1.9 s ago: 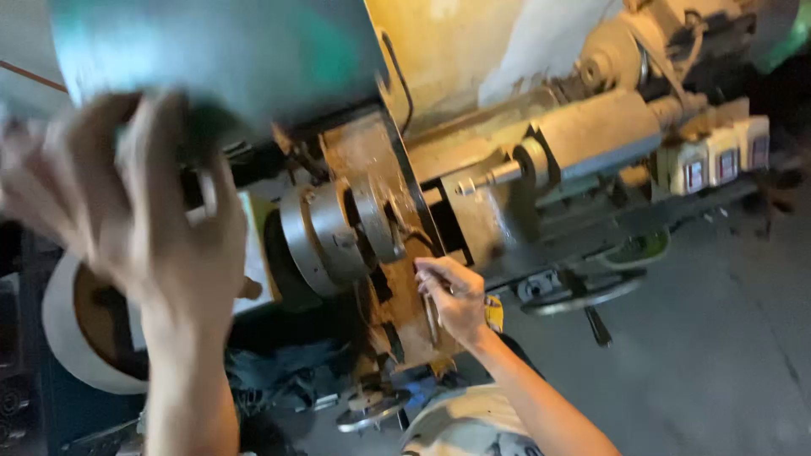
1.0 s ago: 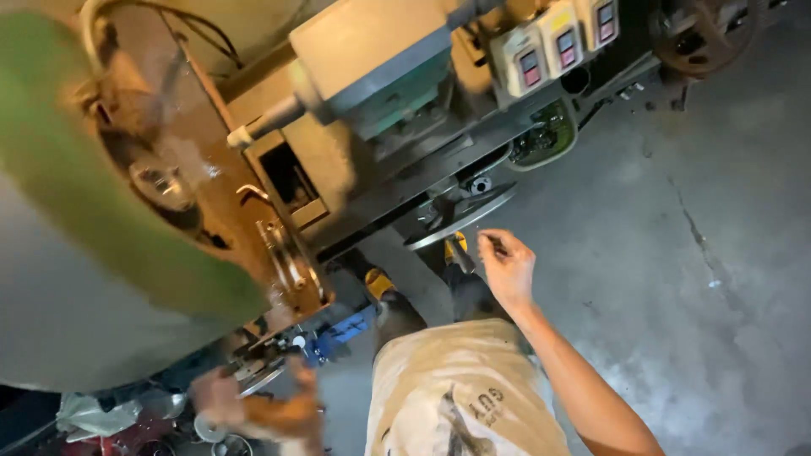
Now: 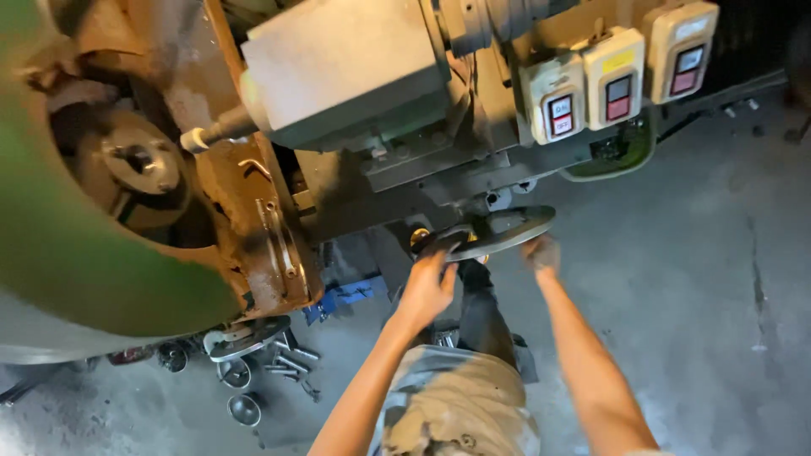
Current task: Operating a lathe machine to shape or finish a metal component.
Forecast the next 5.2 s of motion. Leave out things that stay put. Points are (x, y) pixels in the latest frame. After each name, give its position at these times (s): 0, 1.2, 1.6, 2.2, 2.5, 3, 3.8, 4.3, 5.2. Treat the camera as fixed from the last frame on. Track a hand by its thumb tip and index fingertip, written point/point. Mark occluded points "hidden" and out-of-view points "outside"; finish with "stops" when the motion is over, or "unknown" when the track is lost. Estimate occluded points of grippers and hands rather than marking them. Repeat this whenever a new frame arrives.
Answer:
large handwheel with crank handle: (494, 236) (515, 229) (543, 277) (543, 277) (543, 277) (501, 220) (517, 226) (512, 220) (519, 224)
grinding spindle carriage with motor and switches: (348, 76) (327, 78) (334, 87) (334, 87) (334, 87) (313, 40) (337, 45) (306, 38) (339, 45)
left hand: (454, 268)/(452, 260) (479, 257)/(478, 240) (529, 148)/(494, 109) (524, 131)/(503, 108) (526, 133)/(501, 108) (523, 120)/(504, 79) (529, 116)/(499, 84) (531, 129)/(509, 88) (543, 121)/(516, 84)
right hand: (524, 241)/(527, 247) (555, 237)/(559, 238) (591, 121)/(659, 71) (616, 92)/(632, 75) (626, 84)/(640, 72) (562, 218)/(565, 217) (549, 242)/(555, 245) (441, 260)/(451, 263) (529, 255)/(529, 261)

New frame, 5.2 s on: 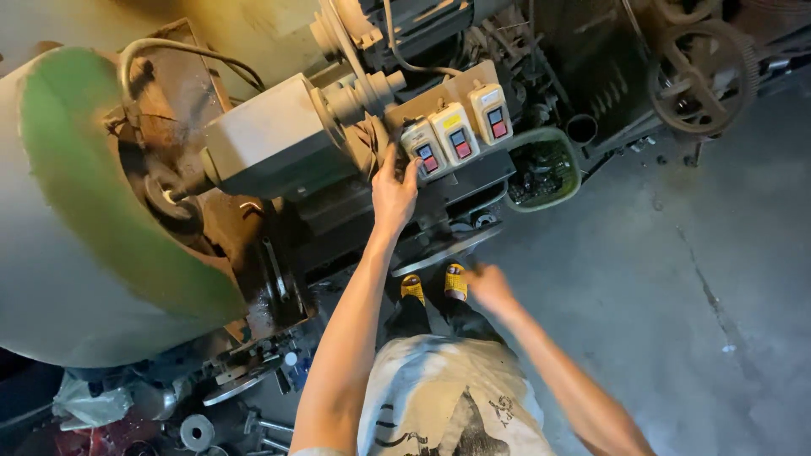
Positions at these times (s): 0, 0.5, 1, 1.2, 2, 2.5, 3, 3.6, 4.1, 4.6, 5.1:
large handwheel with crank handle: (446, 250) (448, 245) (443, 247) (445, 250) (446, 248) (445, 251) (455, 244) (446, 245) (447, 265) (456, 234) (456, 234)
grinding spindle carriage with motor and switches: (270, 136) (271, 127) (275, 132) (277, 134) (270, 133) (279, 132) (272, 132) (281, 135) (273, 152) (272, 122) (272, 122)
left hand: (422, 159)/(398, 139) (419, 157)/(396, 139) (421, 160)/(398, 144) (422, 161)/(398, 145) (422, 162)/(398, 145) (427, 158)/(402, 141) (423, 158)/(399, 143) (425, 160)/(402, 146) (428, 171)/(403, 153) (450, 196)/(435, 154) (452, 204)/(445, 168)
right hand: (464, 277)/(468, 283) (410, 293)/(415, 306) (495, 252)/(500, 256) (495, 259)/(503, 263) (451, 284)/(456, 292) (499, 257)/(502, 259) (408, 295)/(412, 303) (496, 255)/(500, 262) (450, 276)/(449, 281) (482, 181)/(473, 142) (491, 190)/(473, 148)

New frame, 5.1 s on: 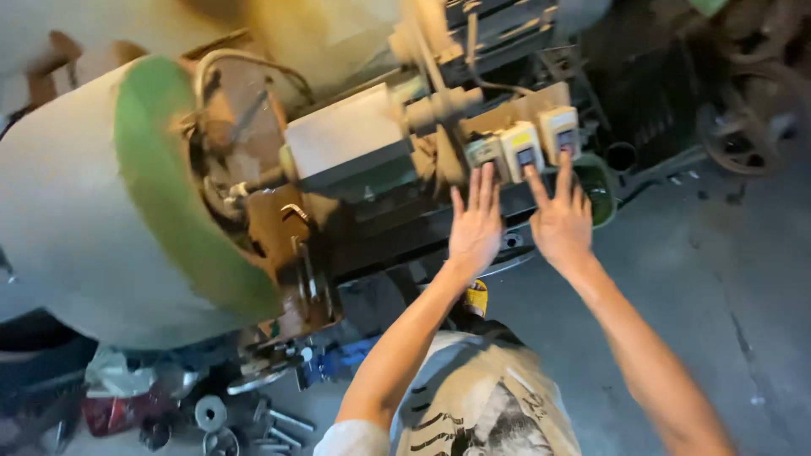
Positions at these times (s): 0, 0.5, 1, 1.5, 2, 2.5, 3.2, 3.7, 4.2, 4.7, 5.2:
curved green-grey chuck guard: (120, 215) (120, 215) (120, 215) (120, 215) (120, 215) (208, 213) (145, 120) (103, 57) (187, 146) stops
large handwheel with crank handle: (507, 262) (485, 276) (484, 268) (502, 253) (476, 265) (455, 301) stops
grinding spindle carriage with motor and switches: (348, 137) (308, 157) (310, 154) (363, 117) (415, 105) (352, 165) stops
cylindrical steel plug gauge: hidden hidden hidden hidden hidden (22, 293) (22, 293) (22, 293) (22, 293) (159, 323) (180, 292)
left hand: (497, 219)/(495, 182) (477, 226)/(487, 190) (481, 245)/(486, 212) (478, 275)/(479, 255) (414, 295)/(413, 280) (253, 317)/(194, 330) unknown
right hand: (540, 209)/(527, 166) (504, 301)/(507, 289) (428, 326)/(430, 336) (493, 263)/(500, 263) (491, 307)/(496, 301) (360, 348)/(342, 331) (326, 335)/(325, 324) (329, 333)/(323, 316) (156, 360)/(143, 358) (189, 327)/(184, 301) (232, 309)/(236, 290)

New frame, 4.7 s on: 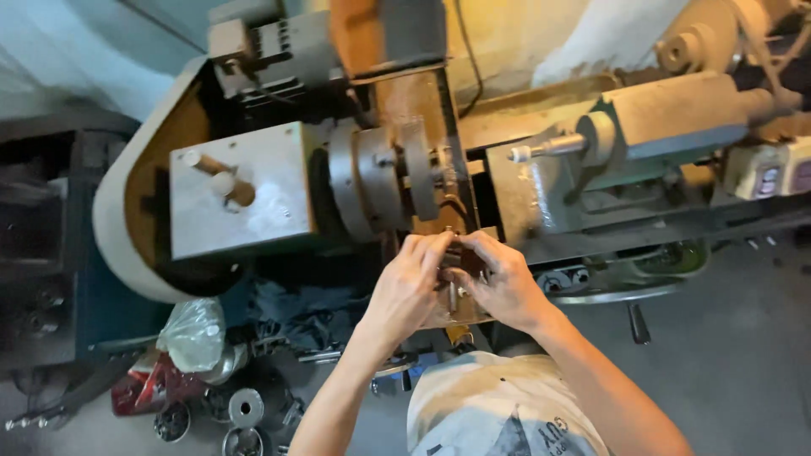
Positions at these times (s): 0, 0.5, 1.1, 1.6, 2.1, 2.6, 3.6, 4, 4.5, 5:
round steel lathe chuck: (384, 177) (384, 177) (418, 199) (417, 201) (416, 198) (410, 208) (410, 215) (390, 204) (382, 183) (374, 177)
cylindrical steel plug gauge: (450, 257) (501, 229) (468, 199) (470, 188) (472, 182) (456, 180) stops
hooked metal pry rod: (459, 215) (459, 215) (459, 215) (459, 215) (459, 215) (459, 215) (459, 215) (459, 215) (459, 215) (460, 249)
left hand: (428, 292)/(447, 231) (488, 256)/(487, 203) (368, 192)/(372, 187) (370, 194)/(375, 192) (371, 195)/(378, 191) (372, 226)/(353, 199) (372, 239)/(354, 209) (362, 204)/(347, 182) (355, 178)/(335, 153) (354, 190)/(330, 166)
right hand: (448, 268)/(450, 241) (481, 257)/(480, 241) (455, 224)/(457, 209) (456, 219)/(455, 207) (454, 214)/(452, 201) (454, 157)/(416, 179) (449, 170)/(419, 196) (432, 170)/(422, 163) (474, 307)/(480, 277) (460, 288)/(473, 281)

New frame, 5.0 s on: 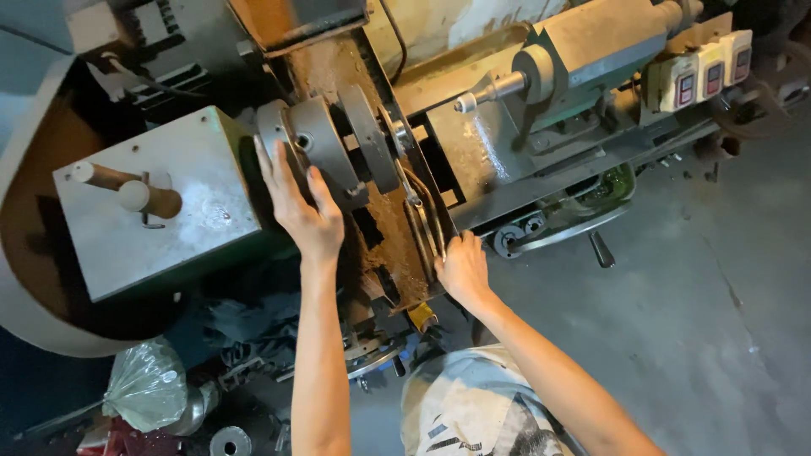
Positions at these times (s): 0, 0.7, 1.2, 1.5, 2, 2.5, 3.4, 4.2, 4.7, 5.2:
round steel lathe chuck: (332, 146) (331, 134) (412, 117) stops
cylindrical steel plug gauge: (400, 132) (400, 132) (428, 117) (437, 115) (450, 93) (346, 163) (256, 182) stops
hooked metal pry rod: (433, 218) (439, 274) (413, 210) (411, 210) (449, 260) (464, 203) (454, 221) stops
dark blue rag: (247, 327) (247, 327) (247, 327) (247, 327) hidden hidden (284, 352) hidden hidden (339, 279)
left hand: (312, 165)/(278, 139) (361, 199)/(357, 173) (418, 117)/(421, 100) (432, 109)/(424, 98) (447, 88)/(431, 82) (357, 170)/(342, 149) (278, 307)/(266, 294) (405, 345)/(411, 339) (675, 203)/(685, 189) (566, 143)/(560, 138)
right hand: (441, 258)/(453, 249) (478, 308)/(459, 313) (423, 236)/(410, 222) (420, 232)/(411, 223) (482, 275)/(479, 289) (476, 235)/(481, 223) (284, 301)/(298, 290) (554, 220)/(549, 207) (657, 152)/(695, 112) (703, 159)/(724, 135)

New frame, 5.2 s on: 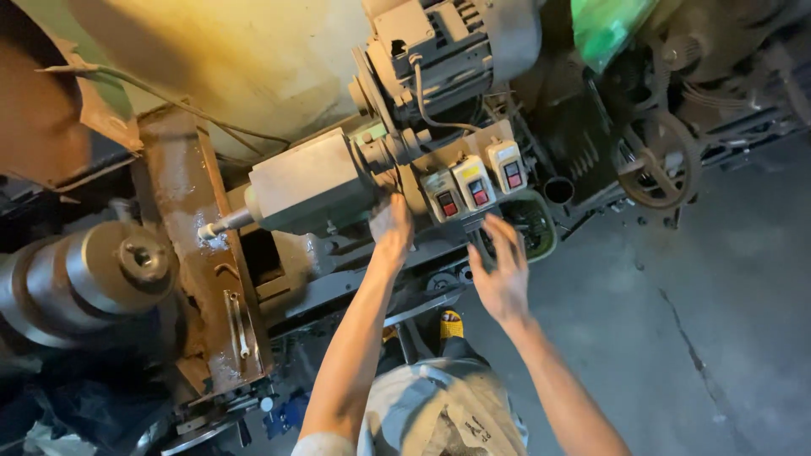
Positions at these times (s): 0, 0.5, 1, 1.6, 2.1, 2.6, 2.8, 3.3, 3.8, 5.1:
cylindrical steel plug gauge: (10, 268) (10, 268) (10, 268) (10, 268) (10, 268) (10, 268) (10, 268) (10, 268) (10, 268) (47, 284)
strip of emery cloth: (390, 196) (416, 205) (376, 275) (358, 313) (291, 256) (290, 260) (286, 267) (292, 259) (267, 244) (253, 259)
left hand: (405, 209)/(401, 204) (411, 227)/(408, 228) (387, 302)/(396, 305) (350, 315)/(352, 329) (288, 309)/(294, 304) (274, 299)/(276, 293) (266, 309)/(269, 302) (205, 314)/(199, 306) (63, 302)/(46, 298) (51, 294)/(31, 279)
right hand: (469, 244)/(479, 223) (462, 259)/(453, 256) (396, 283)/(387, 283) (373, 312)/(370, 310) (308, 261)/(304, 259) (301, 275)/(303, 272) (306, 274)/(300, 269) (300, 266)/(300, 260) (288, 256)/(284, 249) (265, 270)/(246, 257)

